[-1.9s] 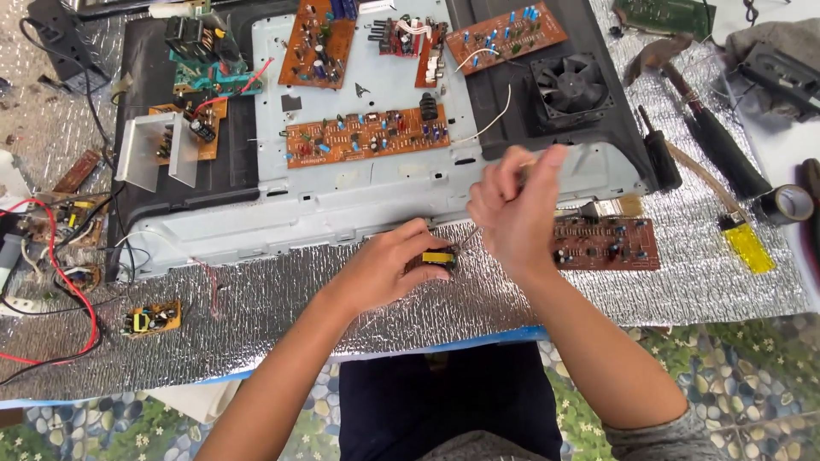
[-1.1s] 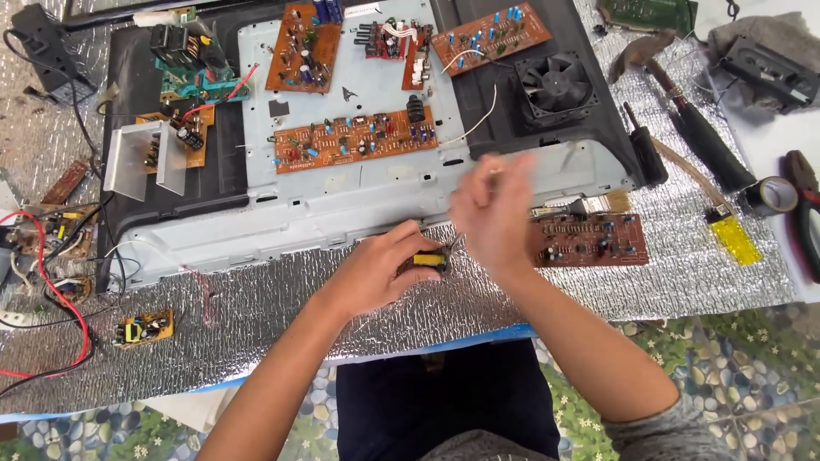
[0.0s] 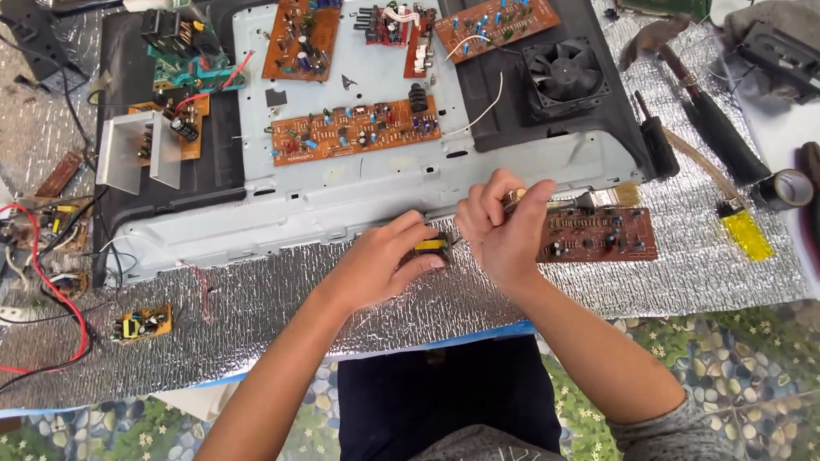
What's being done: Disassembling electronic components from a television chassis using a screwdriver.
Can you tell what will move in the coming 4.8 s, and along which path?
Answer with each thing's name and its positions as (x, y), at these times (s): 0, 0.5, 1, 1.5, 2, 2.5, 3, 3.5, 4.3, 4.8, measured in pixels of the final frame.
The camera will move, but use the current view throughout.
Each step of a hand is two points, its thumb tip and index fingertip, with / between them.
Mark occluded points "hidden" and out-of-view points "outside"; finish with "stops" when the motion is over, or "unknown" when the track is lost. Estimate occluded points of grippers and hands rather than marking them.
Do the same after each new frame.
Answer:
blue and yellow transformer on small green circuit board: (430, 246) (440, 233) (437, 241) (436, 242) (434, 247) (443, 242) (452, 236) (446, 257) (441, 261) (439, 262)
screwdriver with brass end cap: (489, 216) (489, 217) (497, 234) (488, 236) (476, 251) (450, 262) (438, 288) (520, 276) (482, 243) (456, 255)
left hand: (444, 258)/(438, 240) (442, 240)/(428, 245) (452, 253)/(423, 255) (449, 257)/(421, 262) (447, 257)/(423, 260) (426, 268)/(417, 277) (415, 264)/(425, 278) (460, 268)/(437, 266) (457, 277)/(426, 267) (454, 278)/(426, 268)
right hand: (556, 185)/(498, 218) (540, 199)/(485, 229) (469, 207)/(479, 253) (457, 207)/(465, 255) (449, 219)/(452, 261) (428, 230)/(442, 273) (416, 255)/(436, 289) (498, 275)/(482, 277) (491, 209)/(468, 252) (466, 245)/(477, 282)

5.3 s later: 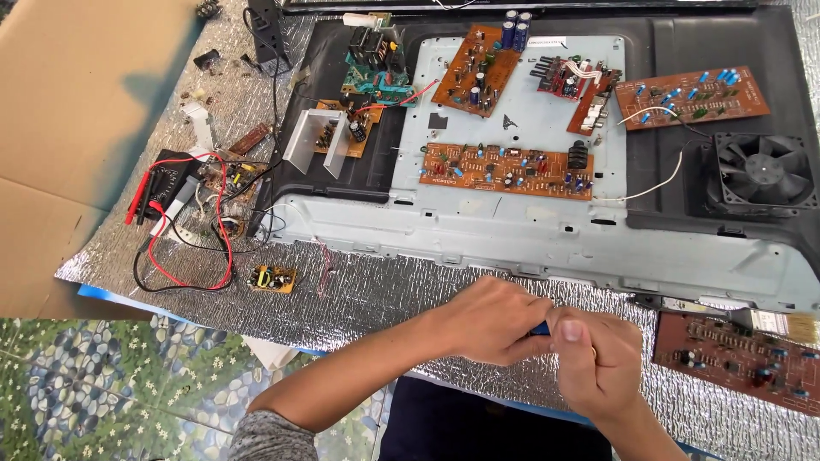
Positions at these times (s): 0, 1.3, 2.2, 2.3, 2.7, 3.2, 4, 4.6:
screwdriver with brass end cap: (591, 348) (621, 334) (561, 336) (571, 337) (638, 340) (610, 341) (598, 386) (580, 391)
left hand: (557, 346)/(535, 322) (568, 343)/(533, 329) (545, 333)/(524, 333) (535, 333)/(521, 332) (565, 344)/(530, 332) (566, 346)/(530, 332) (558, 340)/(537, 328) (536, 330)/(524, 323)
right hand: (567, 322)/(574, 363) (685, 303)/(658, 358) (545, 305)/(541, 354) (536, 313)/(532, 351) (735, 310)/(703, 358) (687, 313)/(648, 359) (596, 367)/(572, 385) (561, 365)/(555, 390)

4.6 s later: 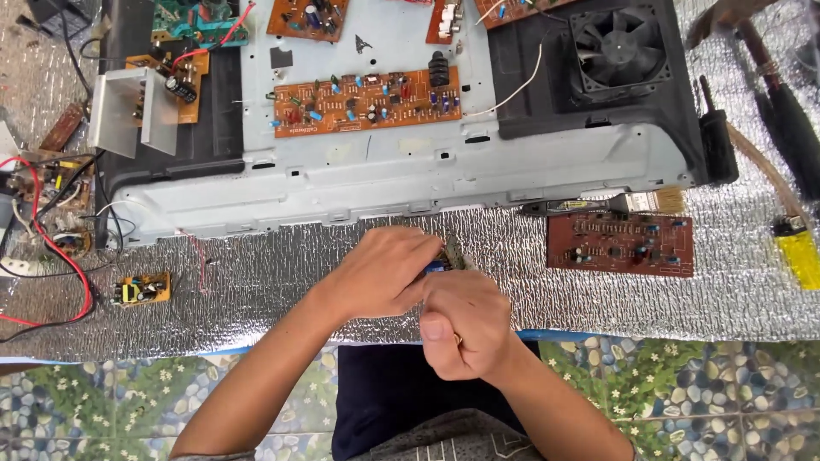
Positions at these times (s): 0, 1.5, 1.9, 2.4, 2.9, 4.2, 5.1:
screwdriver with brass end cap: (457, 333) (460, 297) (468, 306) (469, 308) (467, 306) (464, 300) (465, 297)
left hand: (432, 273)/(418, 269) (452, 287)/(425, 267) (450, 291)/(429, 270) (451, 291)/(428, 270) (451, 290)/(430, 270) (451, 285)/(426, 268) (456, 282)/(427, 267)
right hand: (429, 316)/(441, 335) (411, 362)/(433, 359) (442, 386)/(456, 379) (462, 403)/(469, 385) (449, 410)/(462, 388) (446, 394)/(463, 376) (418, 376)/(444, 366)

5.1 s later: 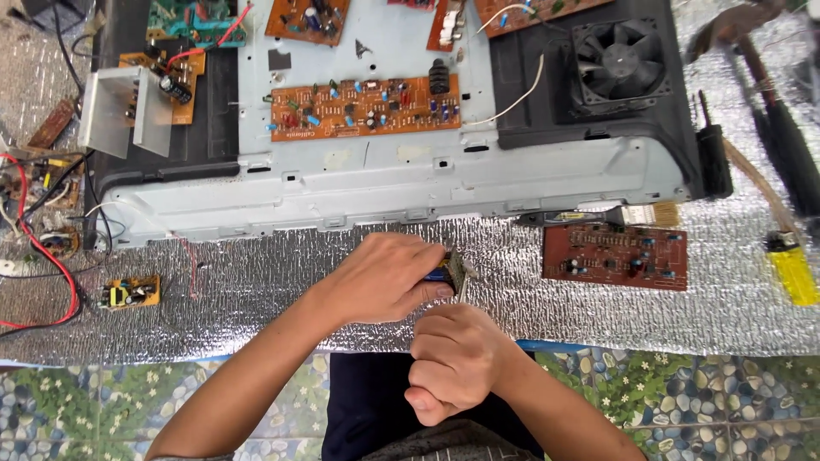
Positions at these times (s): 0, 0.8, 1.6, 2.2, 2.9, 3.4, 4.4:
blue and yellow transformer on small green circuit board: (446, 271) (444, 272) (451, 207) (463, 217) (474, 230) (443, 194) (489, 197)
screwdriver with brass end cap: (461, 307) hidden (531, 230) (527, 218) (550, 230) (520, 214) (524, 218)
left hand: (453, 291)/(423, 274) (445, 290)/(423, 282) (464, 243)/(440, 217) (466, 241)/(451, 222) (473, 266)/(444, 238) (450, 212)/(466, 144) (447, 186)/(447, 186)
right hand: (414, 388)/(439, 377) (396, 369)/(409, 358) (481, 185)/(469, 185) (500, 205)/(508, 220) (515, 205)/(523, 229) (443, 233)/(463, 169) (459, 212)/(483, 192)

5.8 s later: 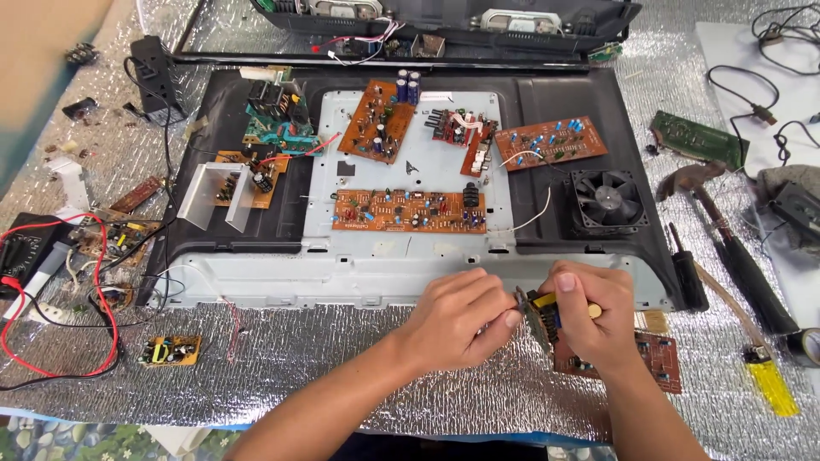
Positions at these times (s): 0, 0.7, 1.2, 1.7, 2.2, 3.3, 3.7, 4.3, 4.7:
blue and yellow transformer on small green circuit board: (545, 315) (539, 308) (536, 308) (541, 316) (539, 311) (524, 281) (526, 282) (521, 283) (520, 286)
screwdriver with brass end cap: (592, 311) (590, 308) (589, 307) (592, 301) (591, 306) (573, 305) (573, 304) (566, 308) (563, 312)
left hand: (517, 309)/(505, 320) (519, 308)/(513, 285) (512, 297)/(511, 295) (513, 310)/(511, 312) (511, 302)/(513, 301) (503, 296)/(504, 289) (503, 293)/(505, 289) (491, 290)/(491, 293) (485, 292)/(478, 307)
right hand: (569, 266)/(548, 310) (565, 266)/(543, 307) (567, 267)/(544, 305) (557, 267)/(544, 311) (565, 292)/(541, 306) (516, 292)/(525, 260) (512, 301)/(523, 261) (509, 299)/(523, 264) (507, 301)/(524, 271)

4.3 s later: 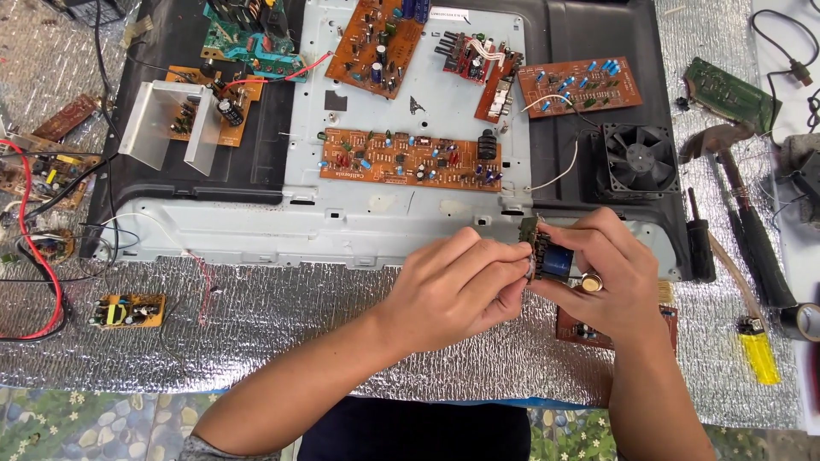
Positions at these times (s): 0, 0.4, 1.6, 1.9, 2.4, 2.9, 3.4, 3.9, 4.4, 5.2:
screwdriver with brass end cap: (588, 283) (583, 286) (587, 285) (591, 277) (575, 281) (571, 281) (590, 265) (592, 271) (584, 279) (609, 278)
left hand: (521, 268)/(519, 271) (511, 269)/(499, 284) (536, 293)/(534, 281) (530, 269)/(534, 262) (513, 264)/(515, 265) (509, 261)/(502, 269) (529, 255)/(529, 252) (526, 258)/(527, 252) (511, 261)/(524, 237) (515, 242)/(528, 203)
right hand: (522, 267)/(545, 231) (518, 269)/(543, 238) (513, 285)/(538, 243) (516, 272)/(544, 230) (515, 268)/(540, 230) (515, 266)/(538, 226) (517, 266)/(540, 222) (520, 264)/(545, 220) (516, 269)/(542, 215) (549, 254)/(560, 243)

